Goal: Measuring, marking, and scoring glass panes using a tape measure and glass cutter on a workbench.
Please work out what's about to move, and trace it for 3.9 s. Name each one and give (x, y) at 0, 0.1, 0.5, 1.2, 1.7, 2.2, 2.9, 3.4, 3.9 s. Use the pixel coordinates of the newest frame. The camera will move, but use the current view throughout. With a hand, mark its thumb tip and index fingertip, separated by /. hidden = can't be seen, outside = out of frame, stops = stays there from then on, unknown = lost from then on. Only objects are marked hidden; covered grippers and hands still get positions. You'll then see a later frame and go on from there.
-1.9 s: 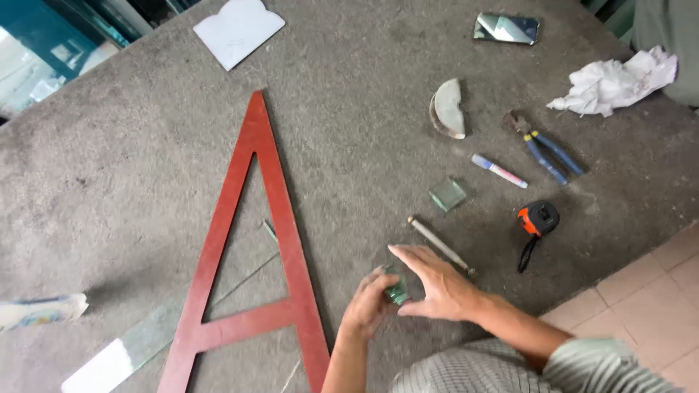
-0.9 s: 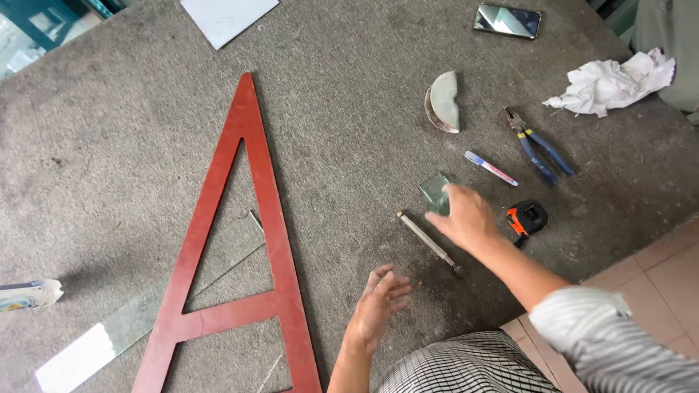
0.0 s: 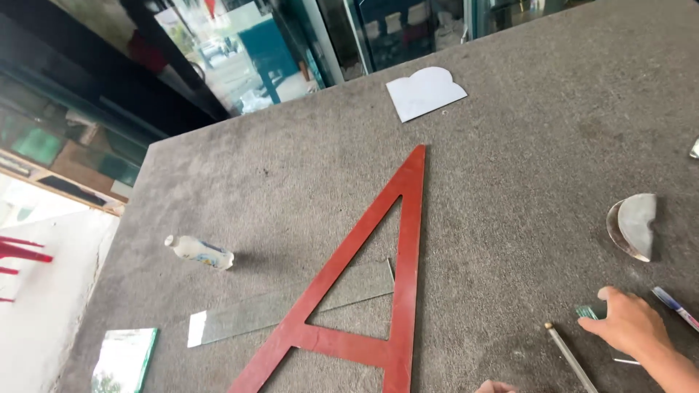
stack of small green glass squares: (593, 312) (598, 331) outside outside outside outside outside outside outside
right hand: (582, 324)/(601, 301) (573, 340)/(590, 319) outside/(525, 360) outside/(605, 381) (536, 388)/(528, 356) (515, 371)/(529, 381) outside/(495, 374) outside outside

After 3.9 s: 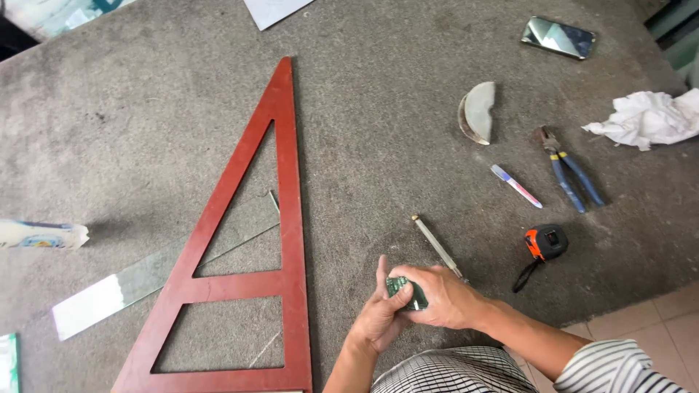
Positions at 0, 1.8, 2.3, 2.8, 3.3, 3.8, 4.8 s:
large red triangular set square: (236, 286) (172, 210) (132, 132) (152, 141) stops
long clear glass strip: (164, 267) (164, 267) (164, 267) (144, 258) (234, 303) (281, 361) (281, 361)
brass-tipped glass cutter: (439, 248) hidden (363, 267) (290, 203) (370, 268) (457, 253) (464, 259)
stack of small green glass squares: (405, 293) (462, 170) stops
left hand: (408, 289)/(383, 257) (219, 316)/(205, 281) (204, 207)/(179, 191) (182, 263)/(157, 244) (263, 302)/(242, 306) (305, 309)/(274, 290) unknown

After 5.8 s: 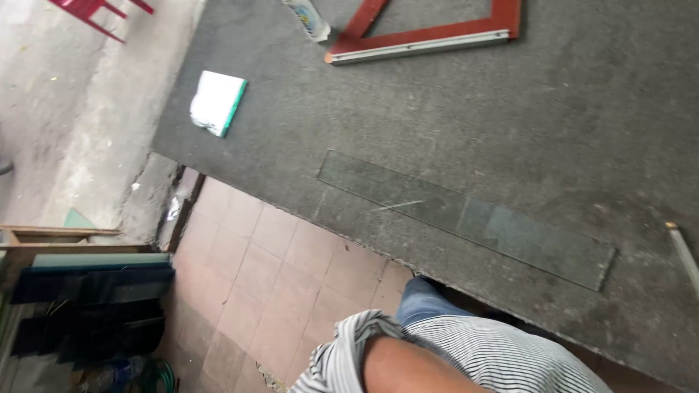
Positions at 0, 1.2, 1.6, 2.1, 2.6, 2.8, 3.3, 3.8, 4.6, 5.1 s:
orange and black tape measure: (460, 152) (460, 152) (460, 152) (460, 152) (460, 152) (460, 152) (460, 152) (460, 152) (427, 165) (424, 170)
white and blue marker pen: hidden (672, 338) (618, 275) outside (543, 301) (517, 306) (502, 310) (546, 301) (603, 288) (591, 276)
translucent marker cap: hidden (622, 331) (576, 288) (526, 285) (476, 282) (465, 285) hidden hidden (571, 285) (555, 264)
right hand: (609, 247)/(664, 225) (650, 334)/outside (603, 280)/(598, 275) outside/(689, 306) (529, 295)/(525, 268) (512, 296)/(501, 281) (481, 303)/(478, 292) (568, 295)/(591, 283) (557, 271)/(582, 282) (550, 269)/(584, 279)

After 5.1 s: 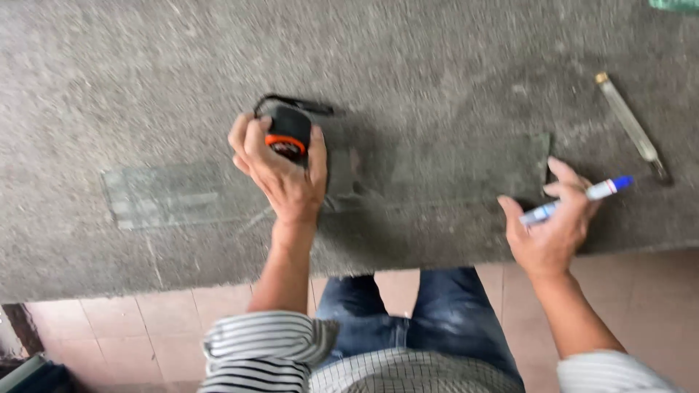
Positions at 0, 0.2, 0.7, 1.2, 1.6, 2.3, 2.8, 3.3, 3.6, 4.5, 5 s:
orange and black tape measure: (286, 133) (282, 119) (298, 120) (301, 113) (303, 121) (281, 173) (461, 296) (416, 286) (314, 239) (315, 166) (330, 172)
white and blue marker pen: (577, 201) (578, 192) (568, 195) (569, 192) (574, 198) (578, 195) (539, 306) (587, 289) (652, 230) (599, 164) (613, 157)
translucent marker cap: (537, 215) (540, 208) (533, 213) (536, 210) (540, 216) (543, 214) (523, 333) (561, 303) (616, 240) (552, 182) (572, 177)
left hand: (316, 123)/(266, 114) (308, 120)/(258, 100) (321, 124)/(279, 99) (328, 121)/(284, 88) (324, 118)/(275, 95) (309, 166)/(249, 155) (484, 294)/(433, 263) (444, 286)/(397, 257) (343, 228)/(295, 224) (336, 156)/(296, 149) (356, 165)/(307, 155)
right hand: (506, 193)/(551, 192) (504, 195)/(548, 187) (503, 197)/(546, 182) (504, 196)/(550, 178) (505, 194)/(547, 180) (511, 193)/(551, 181) (494, 301)/(514, 300) (519, 283)/(558, 283) (579, 215)/(620, 225) (528, 151)/(557, 152) (547, 151)/(566, 144)

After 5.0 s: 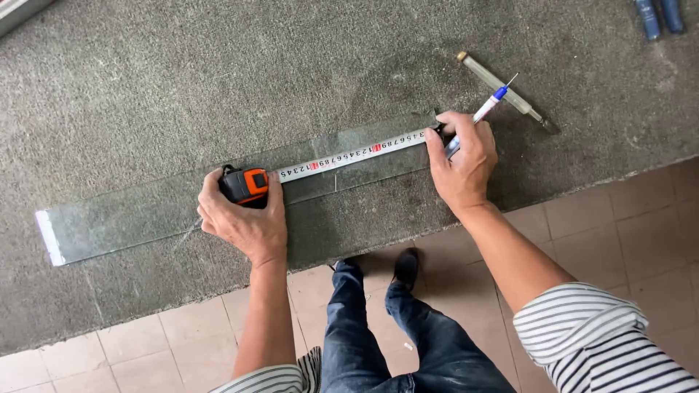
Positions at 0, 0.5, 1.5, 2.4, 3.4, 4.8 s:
orange and black tape measure: (246, 186) (247, 175) (269, 175) (272, 169) stops
white and blue marker pen: (476, 120) (476, 103) (478, 111) (467, 165) (422, 166) (444, 165)
translucent marker cap: (453, 146) hidden hidden (494, 186) (445, 177) (440, 191)
left hand: (272, 178)/(216, 171) (280, 170)/(216, 168) (299, 163)/(241, 161) (309, 159)/(246, 158) (312, 158)/(247, 158) (304, 163)/(242, 160)
right hand: (425, 129)/(438, 120) (432, 117)/(437, 113) (435, 118)/(438, 115) (450, 166)/(440, 146) (391, 147)/(391, 146) (428, 142)/(430, 134)

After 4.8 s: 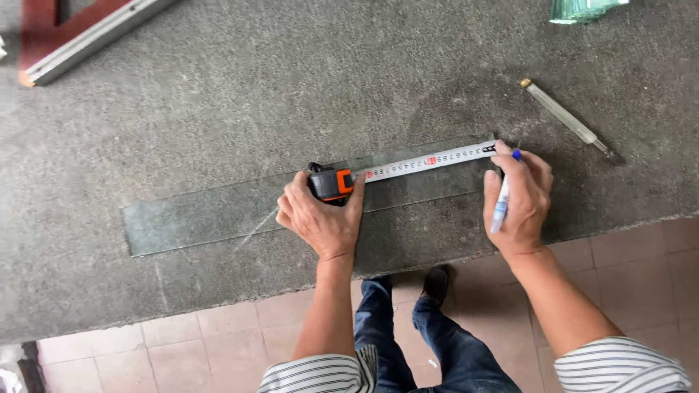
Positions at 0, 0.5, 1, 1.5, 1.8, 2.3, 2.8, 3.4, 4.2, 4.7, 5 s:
orange and black tape measure: (331, 183) (222, 213) (222, 208) (224, 205) (223, 207) (221, 206) (221, 207) (220, 204) (117, 230) stops
white and blue marker pen: (505, 193) (488, 221) (406, 213) (402, 208) (403, 212) (330, 226) (332, 224) (362, 299) (268, 256) (268, 238) (268, 236)
translucent marker cap: (498, 218) (500, 247) (424, 231) (420, 224) (422, 226) (345, 243) (346, 241) (377, 321) (281, 275) (280, 255) (280, 252)
left hand: (361, 180)/(306, 175) (255, 198)/(196, 203) (260, 200)/(198, 201) (259, 201)/(198, 201) (259, 199)/(196, 199) (255, 197)/(196, 197) (254, 195)/(196, 197) (253, 199)/(193, 199) (153, 219)/(87, 222) stops
right hand: (490, 170)/(492, 161) (468, 185)/(460, 168) (379, 191)/(379, 191) (375, 187)/(376, 188) (373, 189)/(374, 192) (309, 203)/(307, 205) (311, 201)/(311, 202) (334, 271)/(335, 269) (249, 229)/(247, 228) (249, 213)/(247, 213) (248, 212)/(247, 211)

